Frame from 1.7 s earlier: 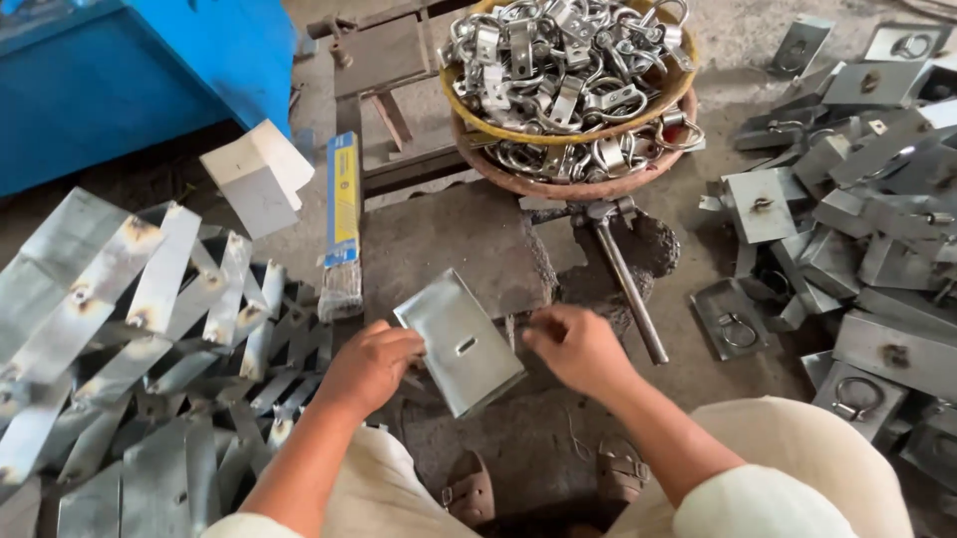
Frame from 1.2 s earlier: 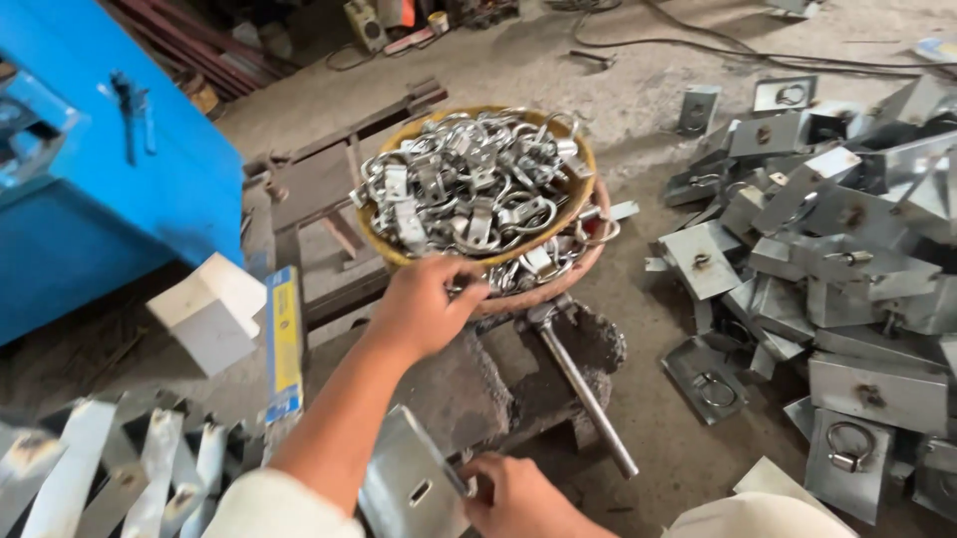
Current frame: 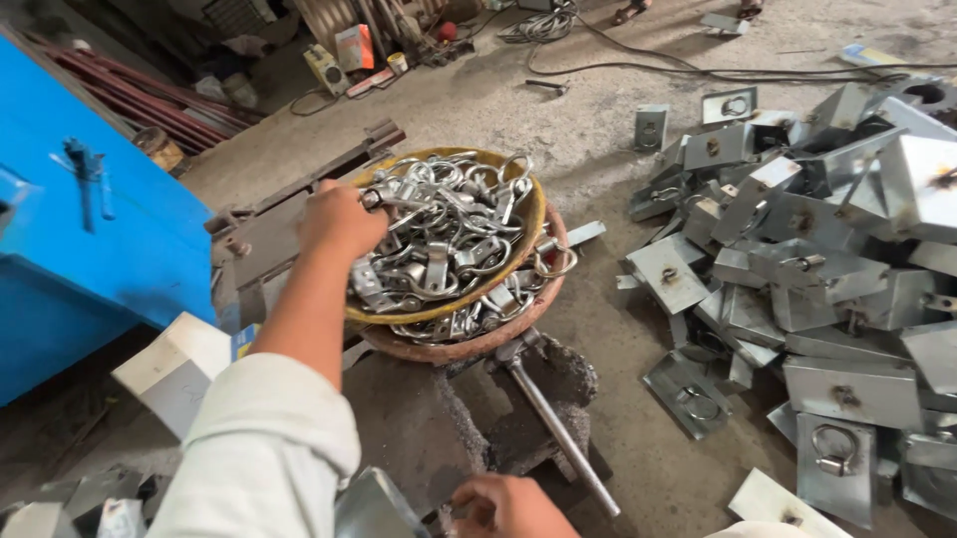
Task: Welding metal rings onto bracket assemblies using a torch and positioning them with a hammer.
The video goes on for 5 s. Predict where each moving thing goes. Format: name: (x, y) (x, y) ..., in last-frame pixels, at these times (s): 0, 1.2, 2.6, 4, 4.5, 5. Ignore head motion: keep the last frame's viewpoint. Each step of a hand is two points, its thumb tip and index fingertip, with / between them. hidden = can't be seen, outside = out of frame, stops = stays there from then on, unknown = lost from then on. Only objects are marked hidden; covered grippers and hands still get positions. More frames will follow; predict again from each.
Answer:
slotted sheet-metal tray bracket: (377, 508) (447, 535) (454, 526) (407, 462) (402, 460) (411, 449)
steel ring with mounting tab: (375, 199) (417, 509) (421, 489) (389, 452) (388, 447) (398, 437)
metal-handled hammer: (553, 418) (553, 418) (475, 529) (537, 375) (554, 403) (554, 403)
left hand: (389, 219)/(363, 203) (397, 476)/(407, 478) (406, 462)/(404, 453) (394, 448)/(386, 445) (379, 447)/(374, 443) (392, 438)/(385, 436)
right hand: (470, 524)/(465, 506) (511, 461)/(519, 415) outside/(515, 530) (584, 417)/(576, 376) unknown

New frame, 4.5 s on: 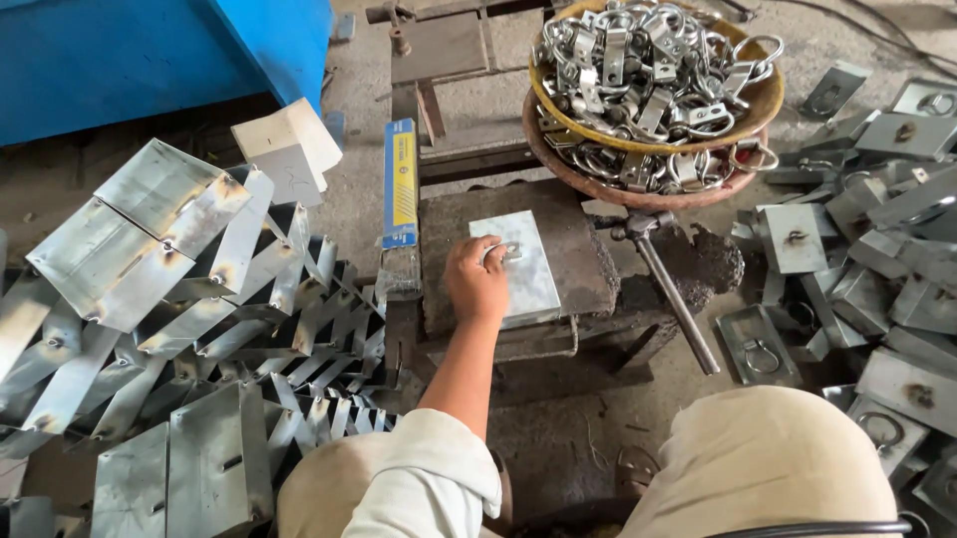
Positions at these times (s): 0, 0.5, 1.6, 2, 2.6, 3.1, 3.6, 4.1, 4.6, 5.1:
slotted sheet-metal tray bracket: (516, 267) (519, 265) (514, 262) (520, 259) (517, 267) (516, 264) (518, 271) (508, 257) (511, 266) (560, 279)
steel ring with mounting tab: (508, 251) (513, 250) (511, 248) hidden hidden hidden (513, 259) (482, 242) (514, 274) (558, 273)
black welding electrode holder: hidden (909, 378) (592, 301) (590, 298) (586, 304) (613, 292) (657, 272) (683, 272) (684, 266) (660, 281)
left hand: (498, 248)/(496, 243) (503, 250)/(500, 244) (499, 247)/(480, 238) (506, 246)/(467, 232) (500, 250)/(464, 238) (502, 247)/(462, 238) (493, 257)/(455, 252) (513, 296)/(451, 289) (440, 316)/(515, 311) (505, 329)/(500, 245)

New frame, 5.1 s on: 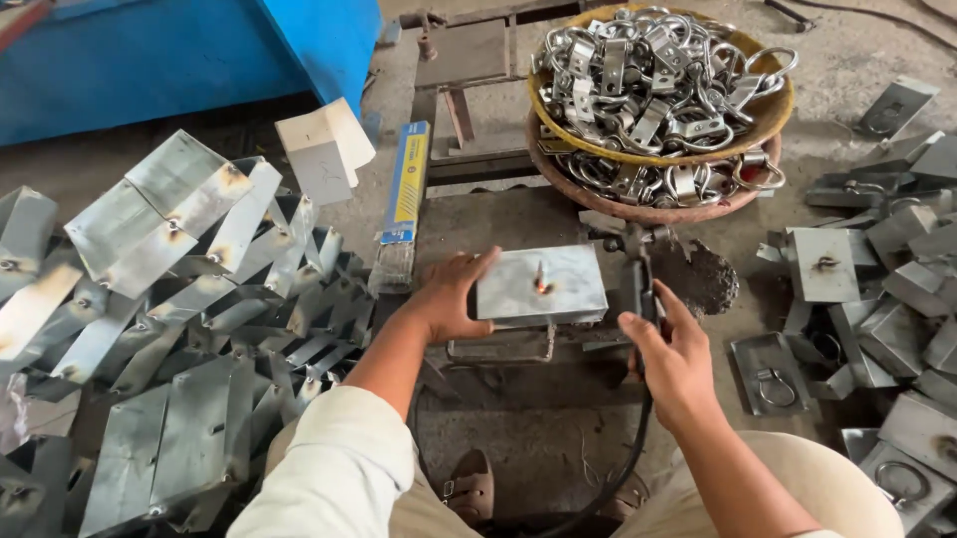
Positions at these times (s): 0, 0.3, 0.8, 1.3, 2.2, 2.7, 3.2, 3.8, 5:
slotted sheet-metal tray bracket: (540, 284) (531, 271) (531, 271) (531, 271) (531, 271) (531, 271) (531, 271) (531, 271) (521, 276)
steel ring with mounting tab: (540, 278) (533, 266) (533, 266) (533, 266) (533, 266) (533, 266) (533, 266) (533, 266) (516, 271)
black welding electrode holder: (639, 291) (605, 315) (592, 311) (591, 309) (534, 340) (539, 335) (534, 338) (532, 337) outside
left hand: (489, 330)/(490, 248) (484, 329)/(462, 241) (452, 344)/(425, 289) (479, 362)/(465, 316) (522, 456)/(527, 415) (518, 447)/(526, 404) (510, 447)/(519, 405) (515, 447)/(525, 404) (479, 326)/(465, 239)
right hand: (629, 315)/(651, 282) (595, 351)/(624, 302) (582, 346)/(606, 299) (588, 344)/(607, 302) (551, 383)/(546, 338) (547, 375)/(541, 328) (543, 376)/(539, 331) (543, 379)/(535, 337) outside/(948, 441)

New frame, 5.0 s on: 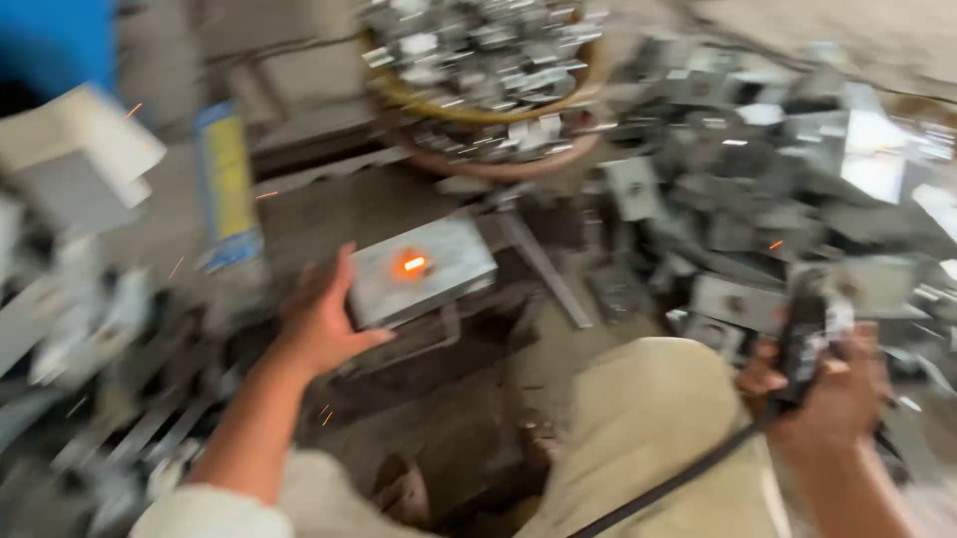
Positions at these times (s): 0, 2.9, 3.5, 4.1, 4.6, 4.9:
slotted sheet-metal tray bracket: hidden outside (453, 323) (471, 312) (484, 324) (456, 330)
steel ring with mounting tab: hidden hidden hidden hidden (611, 83) (534, 151)
left hand: (387, 333)/(348, 242) outside (454, 313)/(427, 279) (563, 106)/(568, 78) (631, 99)/(594, 70) (528, 109)/(520, 126)
right hand: (860, 338)/(788, 323) (493, 323)/(488, 306) (483, 334)/(500, 327) (484, 338)/(491, 329) (505, 328)/(506, 316) (561, 268)/(583, 232)

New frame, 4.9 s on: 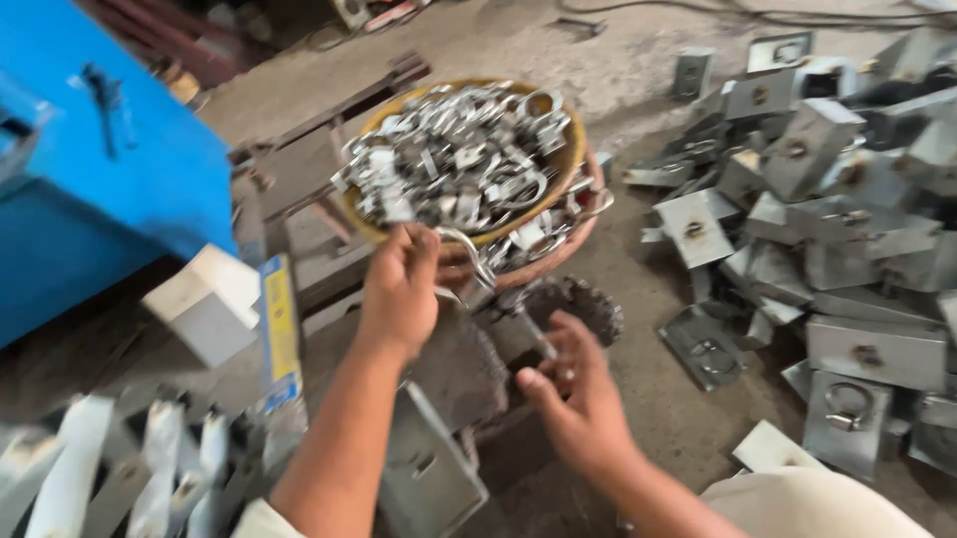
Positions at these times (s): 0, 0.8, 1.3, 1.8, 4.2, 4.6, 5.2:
metal-handled hammer: (535, 335) (558, 310) (515, 329) hidden (575, 335) stops
slotted sheet-metal tray bracket: (426, 466) (426, 466) (405, 469) (412, 459) (383, 375) stops
steel ring with mounting tab: (465, 269) (409, 403) (405, 412) (409, 405) (388, 353) (388, 356) (384, 362)
left hand: (444, 236)/(449, 247) (389, 374)/(389, 380) (384, 379)/(381, 381) (388, 372)/(390, 375) (389, 349)/(377, 352) (376, 356)/(376, 350) (373, 361)/(369, 357)
right hand: (518, 381)/(545, 332) (585, 362)/(590, 325) (539, 428)/(557, 373) unknown

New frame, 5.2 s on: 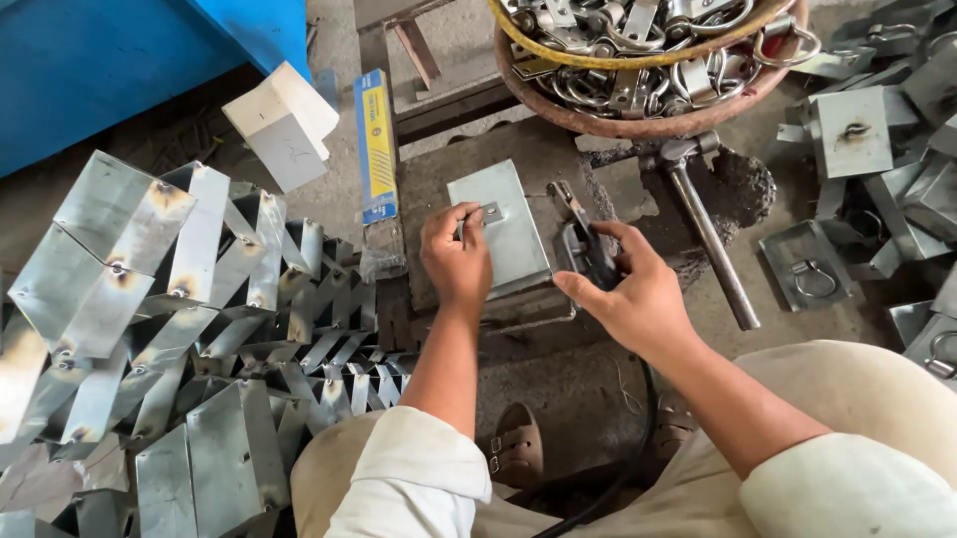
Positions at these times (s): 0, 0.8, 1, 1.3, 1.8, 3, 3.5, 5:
black welding electrode holder: (586, 244) (565, 254) (563, 255) (560, 257) (578, 243) (670, 210) (639, 226) (542, 277)
slotted sheet-metal tray bracket: (498, 227) (499, 216) (499, 219) (497, 222) (499, 222) (468, 226) (490, 249) (479, 242)
steel ring with mounting tab: (487, 215) hidden hidden hidden hidden (463, 209) (484, 219) hidden
left hand: (476, 211)/(473, 206) (482, 212)/(475, 207) (480, 213)/(473, 207) (479, 214)/(471, 210) (480, 215)/(471, 209) (407, 287)/(487, 273) (451, 289)/(408, 216) (527, 427)/(522, 402)
right hand: (561, 280)/(601, 230) (546, 293)/(581, 243) (544, 294)/(574, 245) (542, 297)/(571, 249) (547, 281)/(592, 226) (651, 217)/(683, 193) (625, 240)/(652, 205) (530, 303)/(548, 256)

